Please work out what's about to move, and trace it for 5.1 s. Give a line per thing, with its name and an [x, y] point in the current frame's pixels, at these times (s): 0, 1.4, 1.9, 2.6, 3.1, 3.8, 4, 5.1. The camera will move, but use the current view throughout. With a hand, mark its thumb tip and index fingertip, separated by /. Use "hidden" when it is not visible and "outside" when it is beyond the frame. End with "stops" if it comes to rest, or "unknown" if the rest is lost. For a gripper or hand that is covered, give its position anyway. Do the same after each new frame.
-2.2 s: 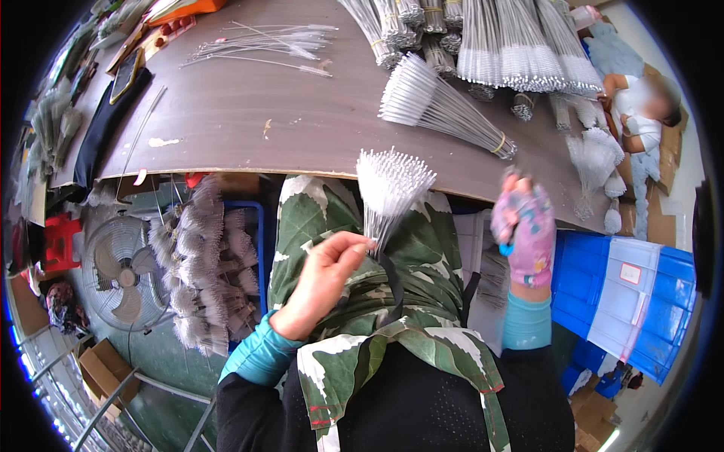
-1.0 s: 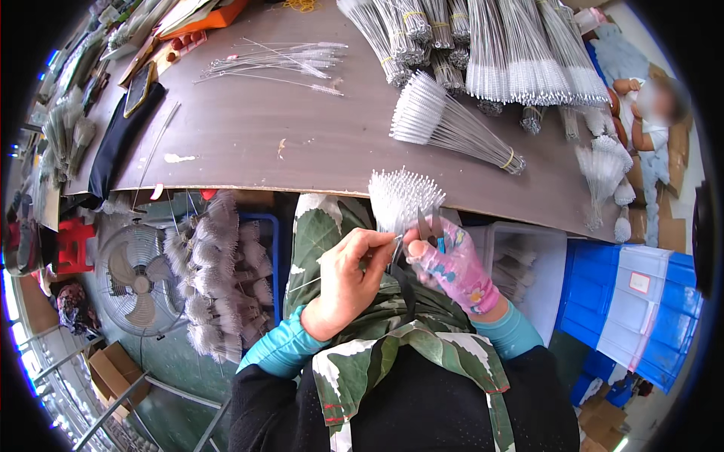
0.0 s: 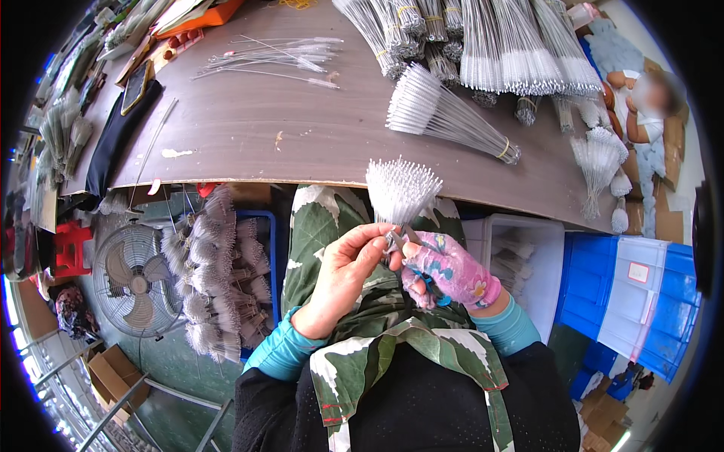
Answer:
bundle of white-bristled wire brushes: [400, 200] [400, 200] [400, 200] [400, 200] [400, 200] [385, 197] [373, 199] [384, 213]
blue-handled thread snips: [421, 258] [439, 235] [419, 226] [468, 204] [464, 205] [436, 199] [434, 202] [434, 209]
single thin wire brush: [382, 237] [380, 248] [377, 249] [314, 133] [282, 75] hidden hidden hidden
left hand: [382, 242]/[395, 229] [381, 251]/[389, 243] [382, 252]/[386, 247] [302, 131]/[308, 121] [297, 74]/[303, 49] [406, 229]/[389, 197] [396, 225]/[396, 197] [389, 220]/[397, 205]
right hand: [409, 244]/[398, 266] [438, 213]/[423, 221] [403, 230]/[398, 217] [456, 200]/[449, 196] [449, 199]/[444, 197] [422, 207]/[421, 180] [419, 210]/[417, 182] [413, 225]/[415, 187]

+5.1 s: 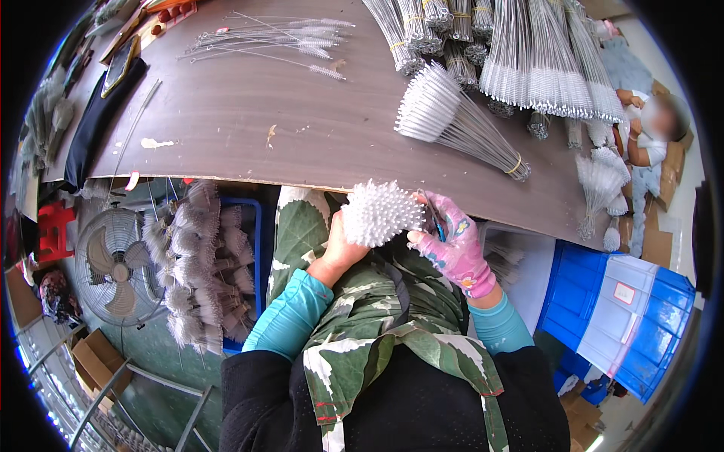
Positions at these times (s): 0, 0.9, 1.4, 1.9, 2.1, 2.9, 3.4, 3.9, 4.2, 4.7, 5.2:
bundle of white-bristled wire brushes: [380, 217] [387, 214] [388, 211] [387, 209] [383, 210] [404, 203] [386, 207] [406, 213] stops
blue-handled thread snips: [437, 223] [442, 215] [447, 213] [435, 205] [413, 207] [460, 159] [456, 207] [448, 259] [459, 257] [440, 277] [440, 275]
single thin wire brush: hidden hidden hidden hidden hidden [425, 188] [585, 204] [413, 247] stops
left hand: [383, 222]/[392, 207] [393, 229]/[397, 207] [400, 229]/[397, 207] [402, 228]/[396, 205] [409, 228]/[402, 203] [420, 236]/[393, 199] [385, 237]/[380, 209] [406, 243]/[417, 247] [405, 252]/[421, 244] [405, 245]/[420, 242] [407, 252]/[419, 246]
right hand: [413, 238]/[417, 196] [429, 222]/[427, 198] [427, 220]/[431, 193] [422, 210]/[420, 190] [415, 210]/[403, 190] [440, 170]/[437, 156] [635, 199]/[633, 183] [432, 253]/[431, 244] [455, 239]/[439, 234] [430, 262]/[417, 282] [430, 262]/[416, 281]

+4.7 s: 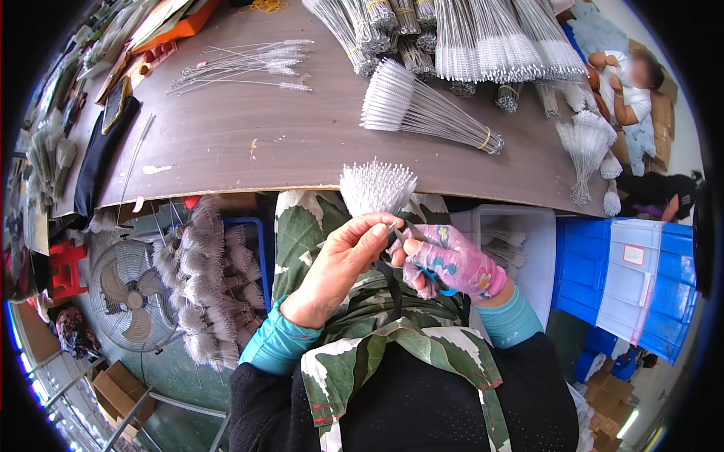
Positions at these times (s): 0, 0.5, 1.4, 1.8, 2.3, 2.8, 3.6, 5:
blue-handled thread snips: [421, 253] [421, 252] [423, 224] [418, 225] [416, 227] [457, 200] [428, 194] [442, 199]
single thin wire brush: [387, 232] [388, 232] [382, 236] [384, 241] [387, 241] [265, 127] hidden hidden
left hand: [383, 227]/[398, 223] [385, 233]/[397, 228] [379, 240]/[387, 242] [383, 248]/[384, 242] [388, 246]/[389, 246] [265, 134]/[274, 124] [340, 212]/[330, 211] [388, 235]/[382, 210]
right hand: [407, 239]/[400, 261] [408, 240]/[400, 260] [409, 222]/[400, 218] [397, 238]/[393, 225] [400, 236]/[397, 225] [451, 187]/[437, 181] [425, 189]/[417, 179] [420, 209]/[415, 186]

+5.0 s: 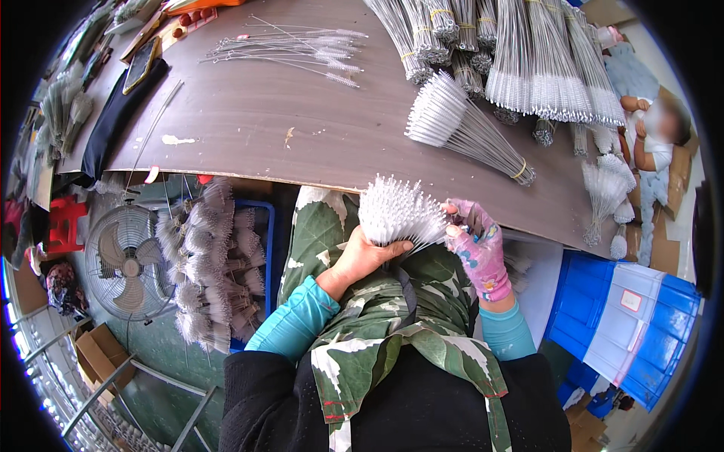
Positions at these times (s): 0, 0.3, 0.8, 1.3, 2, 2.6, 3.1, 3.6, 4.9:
bundle of white-bristled wire brushes: [399, 217] [409, 242] [425, 284] [428, 291] [428, 291] [428, 291] [416, 322] [412, 306] [389, 285]
blue-handled thread snips: [472, 223] [490, 206] [445, 216] [447, 209] [451, 217] [454, 243] hidden hidden [417, 219]
single thin wire brush: hidden hidden [420, 243] [408, 233] [413, 232] [422, 236] [409, 243] [317, 152] [378, 219]
left hand: [410, 248]/[407, 221] [409, 275]/[424, 235] [401, 305]/[426, 278] [404, 235]/[414, 236] [410, 237]/[419, 240] [417, 236]/[422, 234] [407, 243]/[410, 243] [320, 166]/[342, 148] [374, 217]/[383, 218]
right hand: [449, 229]/[447, 205] [470, 202]/[464, 188] [425, 241]/[417, 234] [426, 221]/[418, 216] [426, 227]/[421, 219] [439, 242]/[430, 242] [409, 282]/[401, 294] [410, 253]/[396, 244] [414, 208]/[399, 216]

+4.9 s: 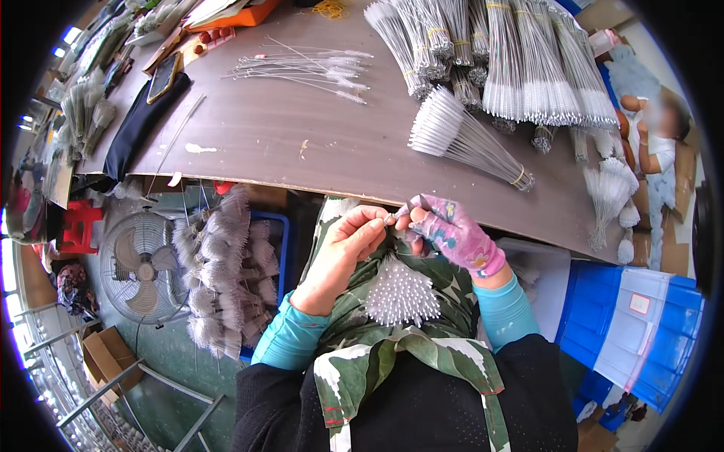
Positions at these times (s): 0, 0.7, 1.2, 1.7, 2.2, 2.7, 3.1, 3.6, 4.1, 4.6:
blue-handled thread snips: [420, 220] [429, 243] [430, 244] [514, 211] [432, 210] [419, 137] [383, 80] [402, 63] [444, 132] [438, 184]
single thin wire brush: [385, 221] [397, 233] [400, 234] [373, 234] [390, 233] [295, 207] [292, 139] [307, 102] hidden hidden
single thin wire brush: hidden hidden hidden hidden hidden hidden hidden [314, 76] [335, 117] [381, 212]
left hand: [381, 219]/[390, 220] [395, 231]/[403, 231] [399, 235]/[406, 234] [384, 234]/[387, 237] [390, 229]/[396, 238] [342, 191]/[346, 180] [351, 158]/[364, 145] [352, 122]/[364, 113] [351, 149]/[352, 131] [389, 206]/[393, 204]
right hand: [416, 210]/[404, 219] [418, 239]/[419, 259] [419, 242]/[417, 261] [504, 193]/[491, 204] [416, 216]/[413, 216] [401, 138]/[396, 131] [379, 95]/[388, 86] [381, 73]/[387, 75] [417, 134]/[418, 128] [415, 192]/[407, 191]

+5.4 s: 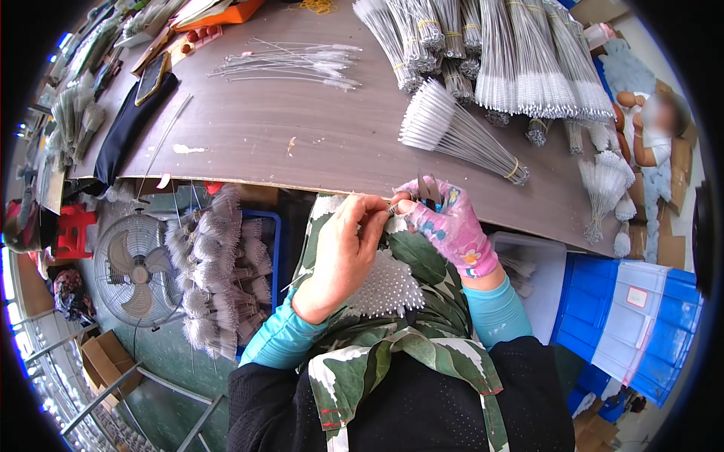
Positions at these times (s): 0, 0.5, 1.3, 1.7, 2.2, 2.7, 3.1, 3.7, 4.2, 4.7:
blue-handled thread snips: [429, 193] [431, 190] [414, 211] [413, 229] [413, 230] [421, 230] [418, 233] [484, 224] [419, 219] [416, 223]
single thin wire brush: [345, 240] [352, 234] [366, 225] [380, 222] [381, 224] [388, 229] [387, 233] [370, 249] [379, 244] [379, 243]
left hand: [383, 216]/[381, 206] [382, 217]/[388, 204] [381, 219]/[387, 204] [381, 222]/[395, 213] [382, 225]/[396, 216] [388, 229]/[399, 222] [387, 234]/[399, 226] [376, 244]/[385, 240] stops
right hand: [403, 204]/[399, 199] [414, 196]/[403, 187] [415, 200]/[404, 204] [411, 219]/[404, 236] [409, 220]/[402, 237] [416, 227]/[407, 230] [412, 233]/[400, 230] [495, 188]/[477, 196] [404, 230]/[401, 225] [400, 239]/[395, 230]

